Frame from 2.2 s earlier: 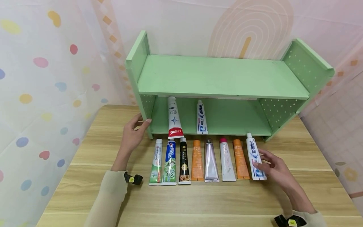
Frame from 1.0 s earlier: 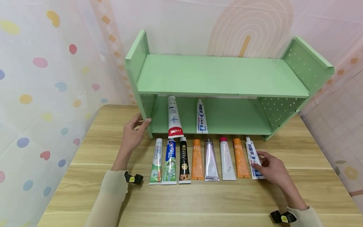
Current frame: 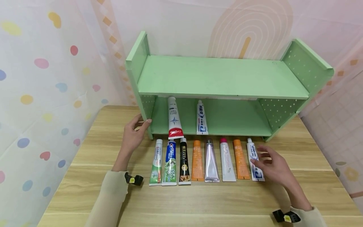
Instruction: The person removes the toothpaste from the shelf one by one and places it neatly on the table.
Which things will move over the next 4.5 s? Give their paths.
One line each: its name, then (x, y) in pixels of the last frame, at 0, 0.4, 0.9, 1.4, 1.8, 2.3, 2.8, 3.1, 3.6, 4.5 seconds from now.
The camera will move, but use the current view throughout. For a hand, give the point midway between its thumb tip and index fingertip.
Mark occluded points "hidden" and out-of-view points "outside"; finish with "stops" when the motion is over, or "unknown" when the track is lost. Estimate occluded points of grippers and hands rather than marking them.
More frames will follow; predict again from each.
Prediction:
right hand: (244, 151) (241, 145) (232, 138) (223, 128) (215, 122) (206, 118) (198, 116) (195, 116) (196, 118) (194, 119)

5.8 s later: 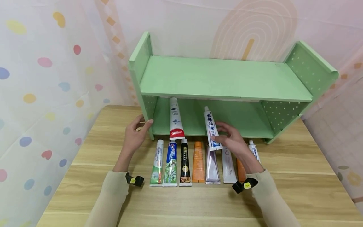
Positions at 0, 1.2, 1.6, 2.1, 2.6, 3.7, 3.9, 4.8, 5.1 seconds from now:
white and blue toothpaste tube: (212, 129) (235, 149) (245, 153) (256, 157) (266, 160) (270, 164) stops
right hand: (204, 129) (225, 148) (236, 152) (246, 156) (256, 160) (260, 163) (261, 163) (254, 153) (247, 150)

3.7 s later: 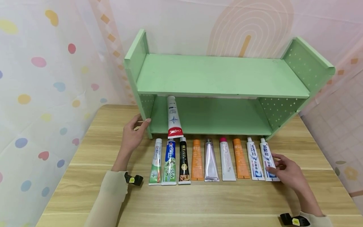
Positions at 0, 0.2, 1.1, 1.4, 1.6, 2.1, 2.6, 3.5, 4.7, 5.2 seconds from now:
right hand: (259, 160) (260, 160) (253, 150) (245, 147) (238, 146) (222, 143) (208, 139) (180, 132) (160, 126) (159, 126)

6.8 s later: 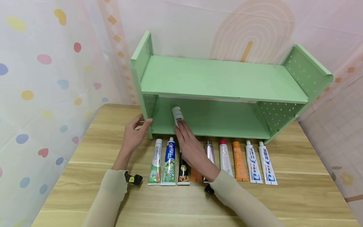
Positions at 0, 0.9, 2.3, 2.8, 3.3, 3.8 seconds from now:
white and red Colgate toothpaste tube: (181, 128) (197, 133) (247, 142) (267, 151) (277, 158) (284, 162)
right hand: (172, 134) (190, 139) (238, 150) (258, 159) (269, 167) (276, 167)

